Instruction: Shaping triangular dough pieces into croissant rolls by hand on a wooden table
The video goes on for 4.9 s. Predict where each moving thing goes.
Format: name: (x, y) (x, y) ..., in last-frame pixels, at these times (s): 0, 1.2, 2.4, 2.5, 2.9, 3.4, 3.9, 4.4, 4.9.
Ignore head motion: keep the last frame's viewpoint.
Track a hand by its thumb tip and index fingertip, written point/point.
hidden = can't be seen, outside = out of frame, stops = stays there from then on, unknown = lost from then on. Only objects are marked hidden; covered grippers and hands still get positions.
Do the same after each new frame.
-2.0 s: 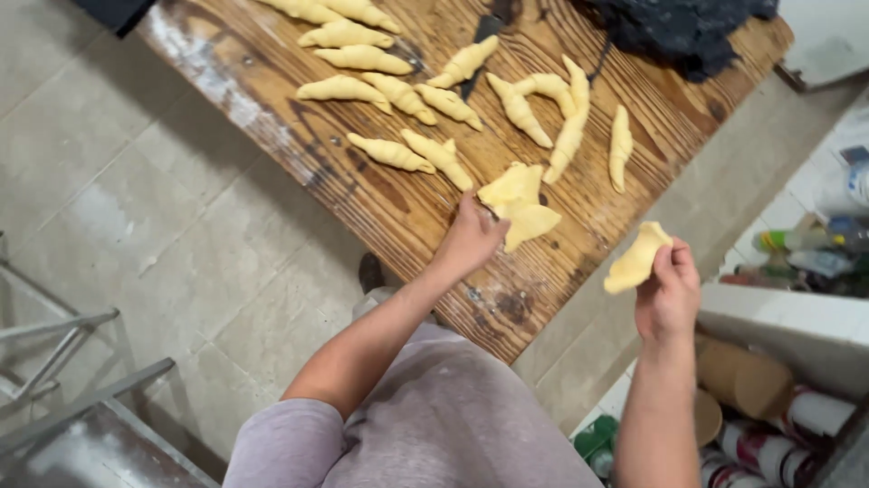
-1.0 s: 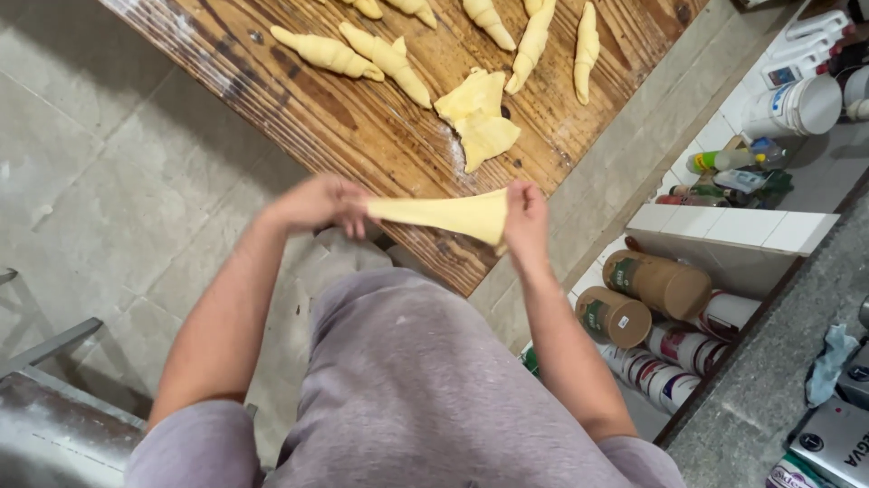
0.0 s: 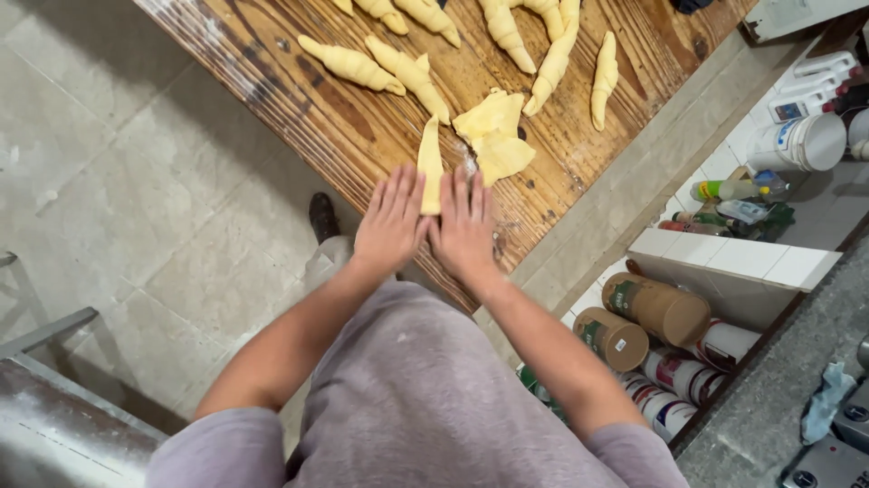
yellow croissant dough piece: (430, 174) (429, 187) (419, 172) (424, 172) (431, 209) (433, 145) (522, 150) (581, 67) (581, 67)
yellow croissant dough piece: (504, 156) (504, 156) (504, 156) (504, 156) (504, 156) (504, 156) (504, 156) (493, 152) (468, 194)
left hand: (430, 214)/(422, 171) (423, 172)/(441, 142) (409, 132)/(420, 101) (410, 133)/(417, 98) (428, 184)/(436, 138) (304, 144)/(308, 122) (294, 176)/(303, 165) (324, 198)/(335, 188) (440, 210)/(440, 156)
right hand: (424, 215)/(444, 172) (435, 207)/(424, 190) (411, 149)/(445, 106) (420, 157)/(445, 113) (420, 216)/(429, 178) (415, 159)/(435, 119) (524, 131)/(554, 100) (494, 164)/(524, 134) (499, 190)/(510, 170)

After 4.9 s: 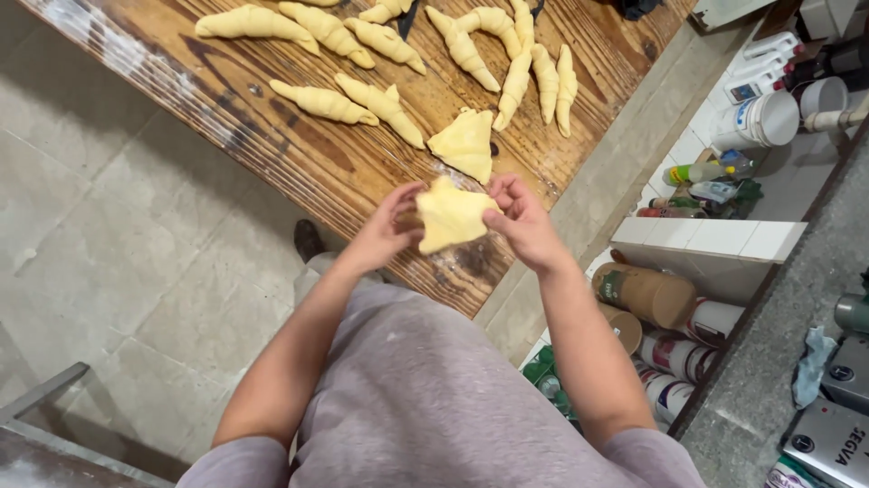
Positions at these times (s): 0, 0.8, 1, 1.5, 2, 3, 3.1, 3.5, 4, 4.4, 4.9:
yellow croissant dough piece: (452, 216) (468, 245) (473, 238) (419, 215) (407, 208) (380, 205) (373, 183) (395, 189) (359, 148) (375, 152) (489, 176)
left hand: (427, 234)/(421, 183) (435, 256)/(439, 241) (407, 251)/(415, 236) (413, 264)/(414, 228) (404, 279)/(420, 254) (368, 159)/(377, 133) (348, 146)/(359, 126) (381, 187)/(393, 157) (323, 131)/(334, 116) (267, 181)/(292, 178) (274, 187)/(288, 184)
right hand: (481, 210)/(489, 189) (503, 211)/(502, 208) (527, 208)/(523, 205) (445, 261)/(450, 242) (427, 261)/(419, 240) (365, 199)/(375, 148) (362, 156)/(377, 106) (401, 201)/(395, 184) (345, 117)/(373, 63) (385, 171)/(385, 138) (488, 184)/(498, 155)

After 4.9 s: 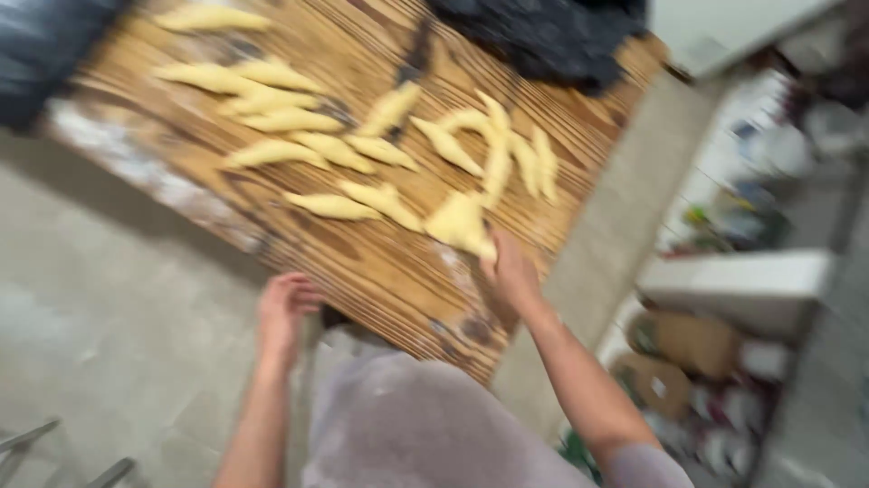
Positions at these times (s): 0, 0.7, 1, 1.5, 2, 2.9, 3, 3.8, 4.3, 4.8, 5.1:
yellow croissant dough piece: (485, 248) (539, 205) stops
yellow croissant dough piece: (456, 220) (447, 218) (445, 223) (493, 206) (523, 221) (454, 297) (455, 299) (384, 275) (382, 281) (369, 264) (382, 288)
left hand: (294, 280)/(306, 276) (327, 305)/(338, 298) (356, 316)/(365, 305) (405, 305)/(411, 285) (462, 269)/(456, 262) (408, 333)/(420, 325) (386, 337)/(399, 332) (401, 323)/(397, 306) (377, 333)/(382, 317) (361, 277)/(345, 242) (377, 303)/(384, 264)
right hand: (482, 257)/(487, 230) (446, 249)/(450, 220) (444, 252)/(447, 223) (514, 201)/(512, 193) (541, 205)/(530, 201) (493, 254)/(485, 254) (494, 250)/(486, 253) (414, 323)/(413, 307) (411, 337)/(394, 319) (374, 281)/(377, 244) (401, 315)/(382, 304)

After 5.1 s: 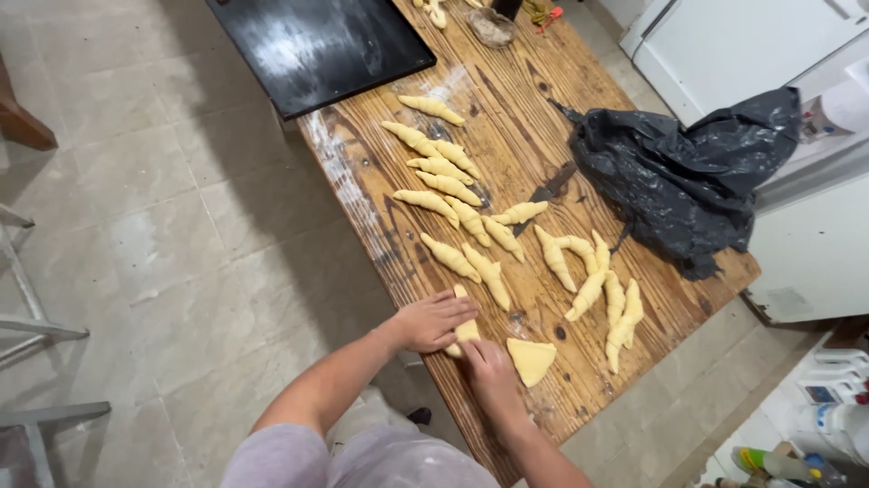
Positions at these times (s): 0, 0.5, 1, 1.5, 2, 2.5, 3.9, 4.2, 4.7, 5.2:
yellow croissant dough piece: (464, 332) (455, 326) (461, 351) (458, 342) (454, 324) (460, 344) (571, 301) stops
yellow croissant dough piece: (531, 359) (531, 359) (531, 359) (531, 359) (531, 359) (531, 359) (520, 358) (523, 353) (512, 381) (529, 383)
left hand: (463, 337)/(479, 311) (458, 312)/(467, 290) (453, 309)/(466, 286) (453, 322)/(466, 308) (441, 293)/(455, 283) (453, 298)/(460, 276) (524, 363)/(531, 341) (527, 366)/(530, 343) (507, 393)/(511, 377) (493, 377)/(499, 369)
right hand: (473, 361)/(463, 342) (451, 334)/(462, 301) (443, 364)/(454, 322) (470, 352)/(462, 337) (446, 324)/(458, 285) (445, 344)/(461, 308) (524, 358)/(545, 347) (548, 350)/(541, 345) (542, 351)/(535, 354) (571, 361)/(571, 359)

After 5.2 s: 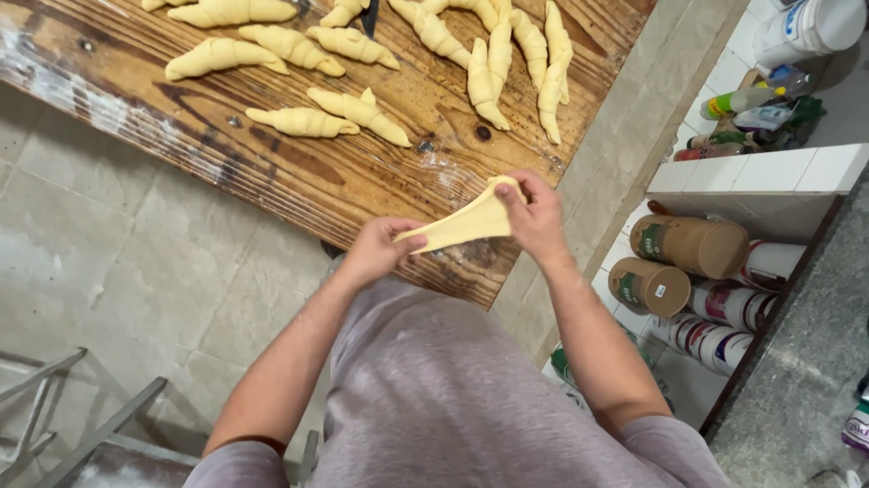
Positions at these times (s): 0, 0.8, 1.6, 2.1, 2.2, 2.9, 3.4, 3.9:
yellow croissant dough piece: (468, 222) (461, 235) (406, 200) (401, 187) (398, 182) (380, 195) (409, 220) (382, 190)
left hand: (427, 243)/(430, 229) (366, 251)/(382, 238) (408, 235)/(409, 227) (401, 204)/(385, 164) (386, 180)/(368, 142) (347, 165)/(356, 142) (379, 198)/(384, 164) (371, 199)/(372, 159)
right hand: (498, 187)/(498, 182) (521, 202)/(517, 200) (428, 232)/(425, 224) (403, 196)/(415, 149) (400, 170)/(411, 129) (373, 181)/(375, 134) (408, 251)/(398, 217) (397, 206)/(388, 182)

